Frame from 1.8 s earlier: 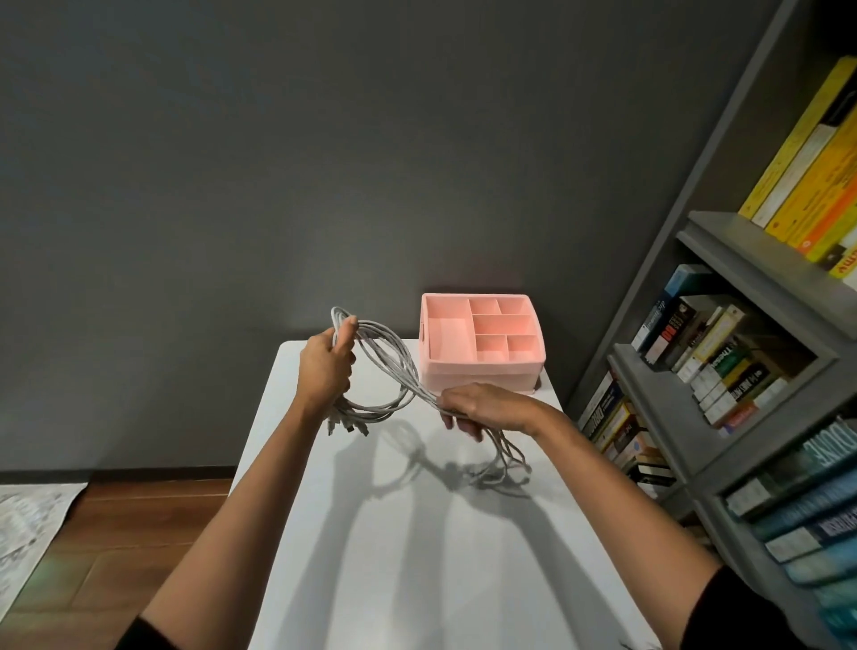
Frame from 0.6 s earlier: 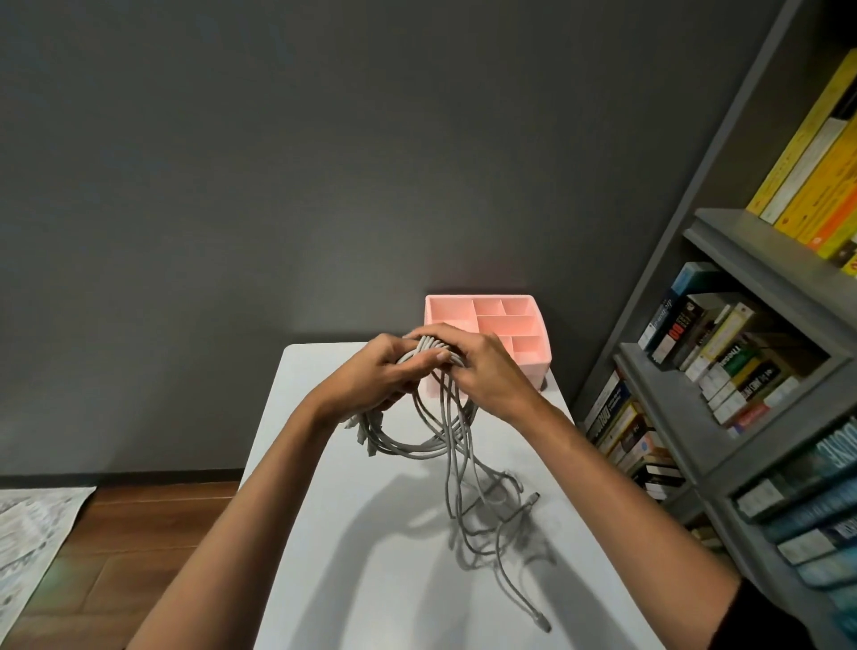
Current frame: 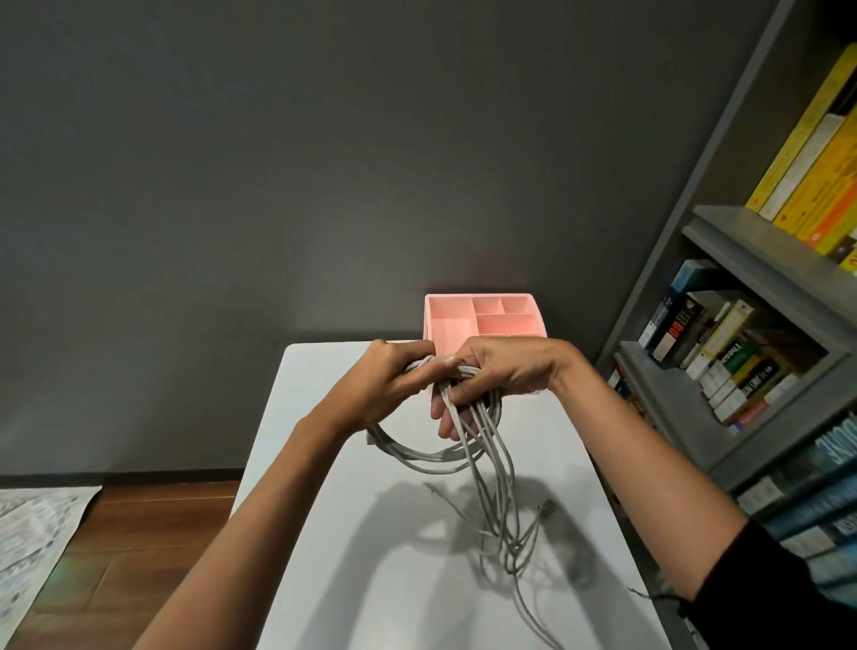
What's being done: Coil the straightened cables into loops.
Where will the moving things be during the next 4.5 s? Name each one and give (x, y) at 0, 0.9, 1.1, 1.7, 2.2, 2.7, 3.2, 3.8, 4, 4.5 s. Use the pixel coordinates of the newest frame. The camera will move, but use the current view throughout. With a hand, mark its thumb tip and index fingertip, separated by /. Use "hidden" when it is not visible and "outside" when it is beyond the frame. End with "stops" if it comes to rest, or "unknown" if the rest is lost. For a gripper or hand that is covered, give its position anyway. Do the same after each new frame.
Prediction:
bundle of grey cables: (447, 429) (433, 429) (434, 410) (428, 391) (434, 398) (434, 397) (418, 417) (428, 437) stops
left hand: (458, 354)/(428, 387) (447, 354)/(438, 382) (437, 335)/(424, 362) (428, 315)/(409, 340) (431, 318)/(429, 340) (429, 314)/(423, 335) (419, 341)/(415, 370) (431, 353)/(447, 371) (453, 395)/(456, 372) (445, 389)/(443, 371)
right hand: (444, 401)/(433, 412) (431, 408)/(439, 380) (433, 379)/(469, 372) (437, 356)/(439, 377) (437, 367)/(441, 378) (439, 359)/(439, 369) (424, 382)/(439, 364) (453, 370)/(464, 398) (460, 366)/(462, 398) (459, 377)/(462, 393)

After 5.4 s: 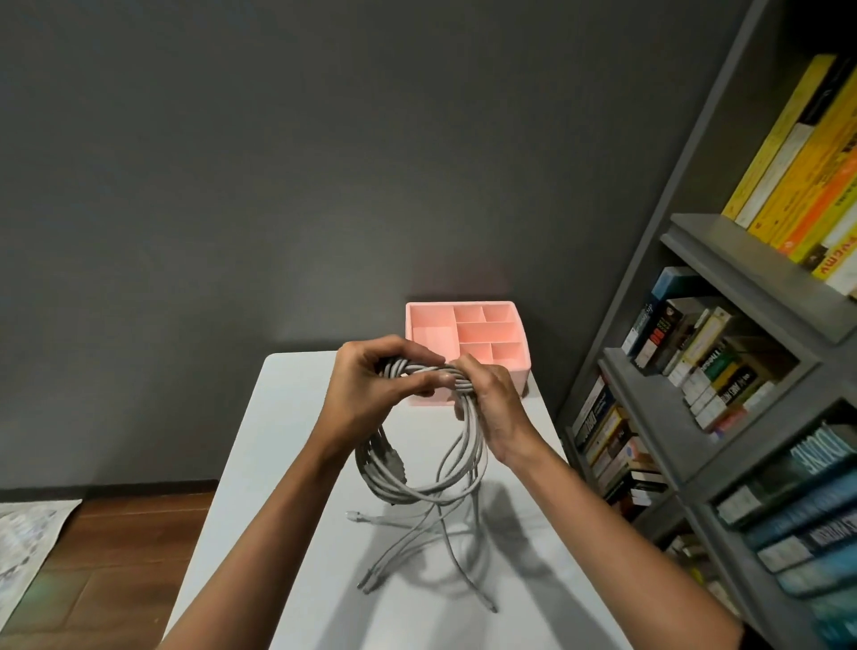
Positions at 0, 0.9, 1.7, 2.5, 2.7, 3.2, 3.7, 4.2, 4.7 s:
bundle of grey cables: (426, 442) (445, 455) (437, 413) (451, 411) (449, 427) (453, 423) (451, 419) (465, 415) (440, 408)
left hand: (447, 379)/(439, 361) (474, 387)/(466, 423) (438, 340)/(403, 376) (443, 364)/(412, 403) (455, 377)/(421, 420) (460, 381)/(421, 424) (464, 370)/(417, 410) (472, 364)/(437, 404) (450, 351)/(415, 384)
right hand: (451, 362)/(440, 384) (446, 345)/(445, 398) (470, 424)/(506, 436) (494, 347)/(513, 372) (451, 361)/(476, 375) (483, 365)/(492, 380) (457, 388)/(445, 384) (452, 359)/(456, 397) (449, 436)/(452, 427)

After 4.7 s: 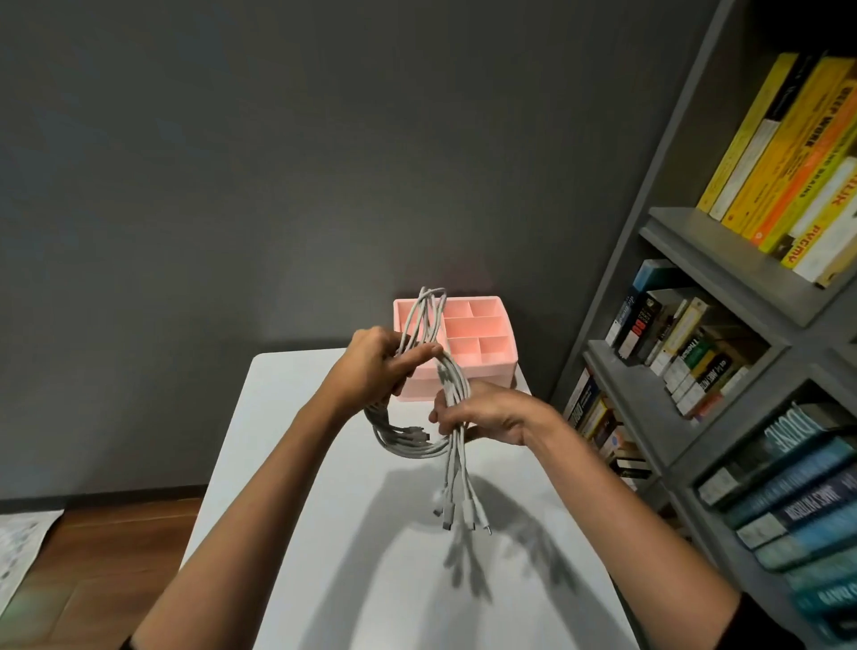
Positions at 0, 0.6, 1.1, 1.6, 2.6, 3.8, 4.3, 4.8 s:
bundle of grey cables: (428, 399) (370, 393) (355, 391) (402, 399) (422, 430) (436, 446) (446, 440) (444, 440)
left hand: (437, 342)/(404, 376) (351, 351)/(337, 388) (318, 338)/(310, 377) (391, 341)/(375, 379) (405, 350)/(398, 399) (401, 331)/(423, 408) (434, 370)/(429, 371) (432, 375)/(426, 377)
right hand: (438, 427)/(441, 418) (462, 355)/(466, 380) (478, 417)/(487, 437) (403, 367)/(401, 307) (408, 387)/(394, 383) (427, 361)/(422, 404) (435, 350)/(426, 396) (439, 398)/(432, 396)

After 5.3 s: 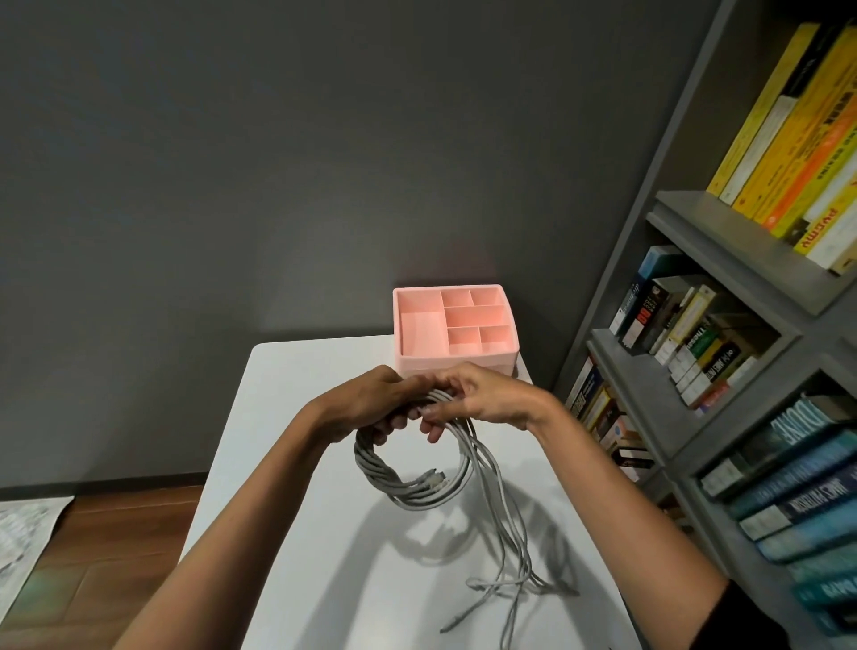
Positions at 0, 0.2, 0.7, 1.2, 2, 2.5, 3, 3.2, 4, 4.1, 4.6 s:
bundle of grey cables: (434, 461) (434, 458) (405, 413) (385, 401) (378, 411) (371, 427) (355, 444) (357, 462) (344, 463) (344, 467) (354, 470)
left hand: (438, 370)/(416, 419) (438, 377)/(406, 410) (391, 339)/(380, 374) (362, 320)/(356, 369) (367, 322)/(351, 366) (367, 338)/(344, 385) (360, 363)/(341, 405) (362, 375)/(347, 409) (370, 406)/(364, 393) (368, 409)/(361, 395) (367, 418)/(361, 406)
right hand: (422, 415)/(407, 404) (424, 418)/(417, 394) (422, 380)/(450, 380) (398, 368)/(401, 393) (381, 379)/(385, 371) (378, 393)/(377, 395) (372, 407)/(391, 392) (368, 414)/(387, 399) (373, 399)/(393, 408) (382, 399)/(390, 408) (381, 401)/(377, 420)

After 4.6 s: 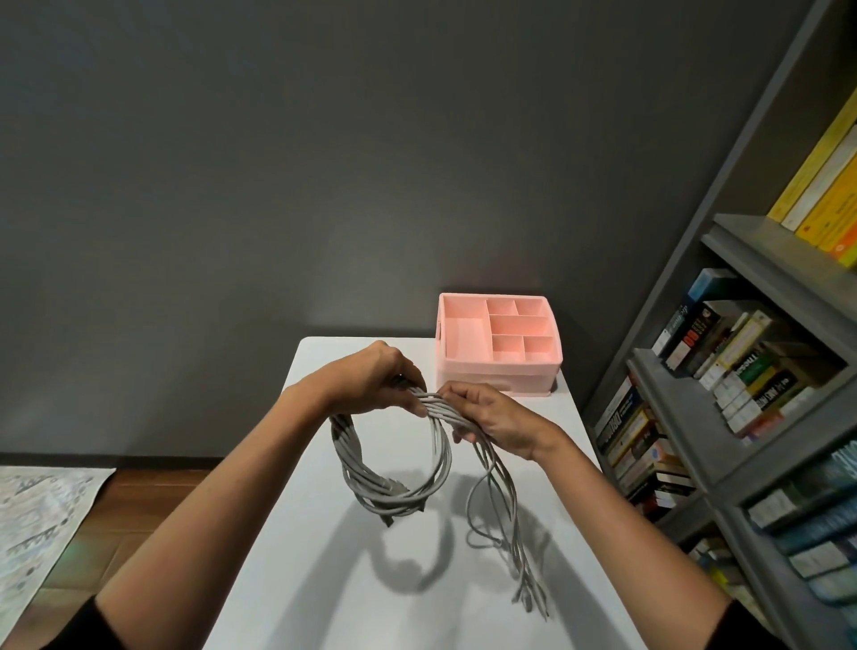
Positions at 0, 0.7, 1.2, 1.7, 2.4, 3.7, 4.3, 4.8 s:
bundle of grey cables: (412, 458) (411, 467) (389, 449) (379, 401) (410, 422) (464, 436) (464, 434) (469, 419)
left hand: (428, 409)/(421, 398) (428, 423)/(416, 414) (404, 402)/(395, 400) (399, 353)/(392, 353) (435, 371)/(431, 367) (487, 379)/(466, 407) (474, 379)/(444, 400) (477, 380)/(446, 401)
right hand: (440, 395)/(435, 413) (426, 416)/(433, 426) (440, 403)/(442, 415) (495, 437)/(478, 429) (433, 353)/(432, 376) (459, 345)/(465, 397) (487, 389)/(480, 409) (542, 350)/(544, 355)

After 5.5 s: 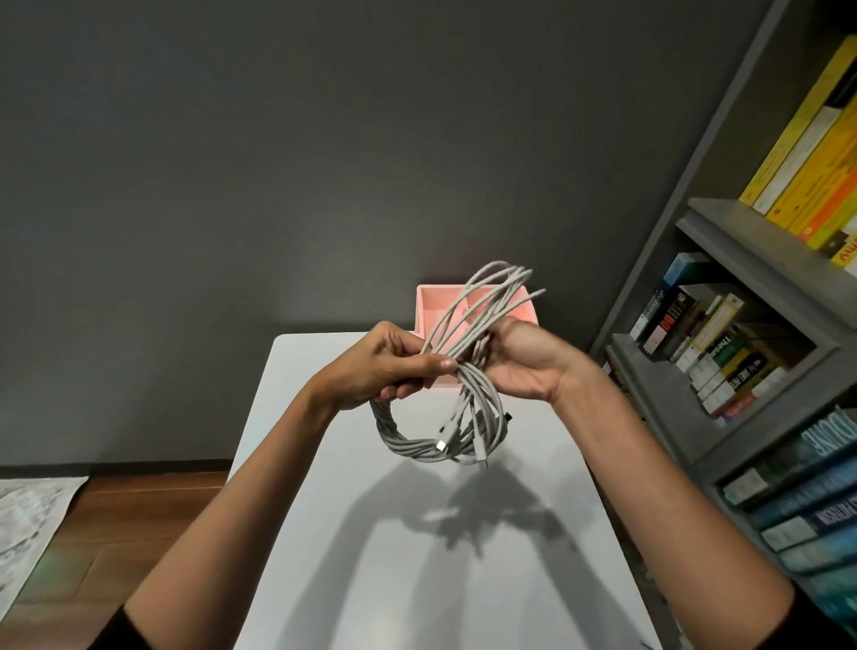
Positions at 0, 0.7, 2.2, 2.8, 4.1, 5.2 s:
bundle of grey cables: (453, 381) (442, 378) (407, 395) (432, 412) (424, 427) (415, 397)
left hand: (456, 365)/(426, 389) (442, 325)/(418, 356) (397, 345)/(380, 381) (445, 355)/(426, 387) (442, 370)/(435, 382) (423, 335)/(415, 351)
right hand: (447, 321)/(436, 303) (434, 370)/(446, 382) (479, 460)/(503, 462) (446, 366)/(430, 343) (423, 419)/(434, 375) (444, 358)/(425, 389)

